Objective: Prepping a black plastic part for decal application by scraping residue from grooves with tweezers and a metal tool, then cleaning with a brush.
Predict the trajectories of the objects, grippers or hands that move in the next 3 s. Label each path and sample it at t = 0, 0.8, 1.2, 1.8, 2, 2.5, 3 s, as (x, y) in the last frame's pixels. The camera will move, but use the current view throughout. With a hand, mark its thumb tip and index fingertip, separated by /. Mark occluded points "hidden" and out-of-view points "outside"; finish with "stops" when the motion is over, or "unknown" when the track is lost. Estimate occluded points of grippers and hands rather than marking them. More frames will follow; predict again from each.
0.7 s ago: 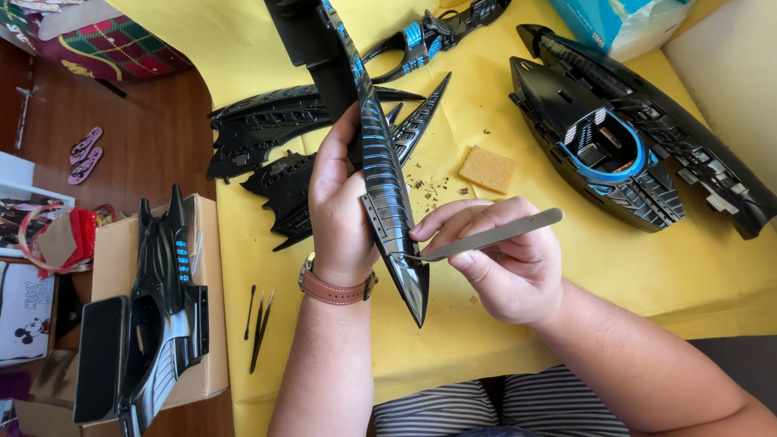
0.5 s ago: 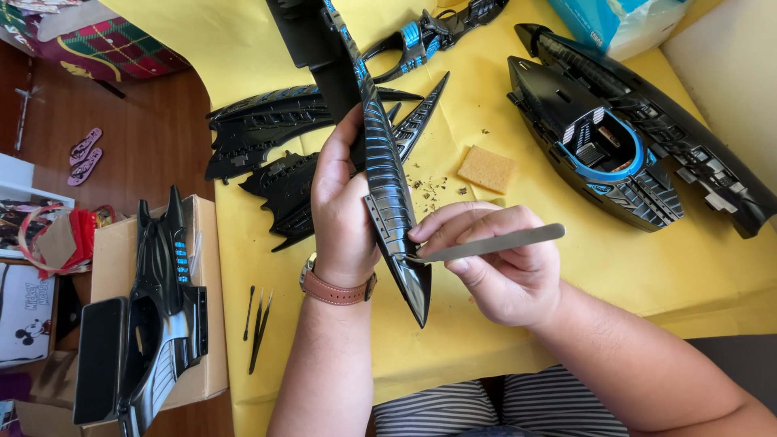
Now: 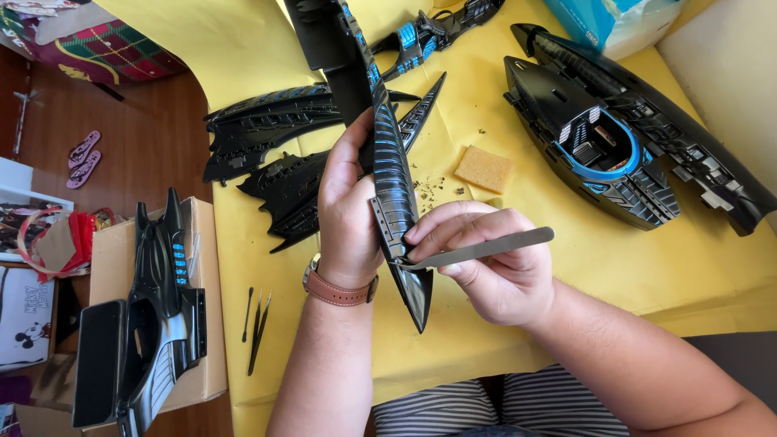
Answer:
long pointed black plastic model part: (384, 143) (395, 144) (402, 146) (405, 149) (405, 149) (406, 147) (315, 127)
curved-tip metal tweezers: (478, 250) (476, 233) (480, 237) (478, 233) (478, 232) (480, 227) (466, 142)
left hand: (387, 167)/(380, 112) (395, 173)/(390, 115) (397, 178)/(396, 123) (402, 179)/(401, 127) (403, 181)/(403, 128) (403, 181)/(403, 128) (340, 159)/(296, 92)
right hand: (450, 269)/(438, 268) (451, 253)/(454, 245) (450, 259)/(439, 257) (457, 255)/(453, 246) (457, 255)/(455, 244) (456, 249)/(461, 238) (470, 175)/(473, 167)

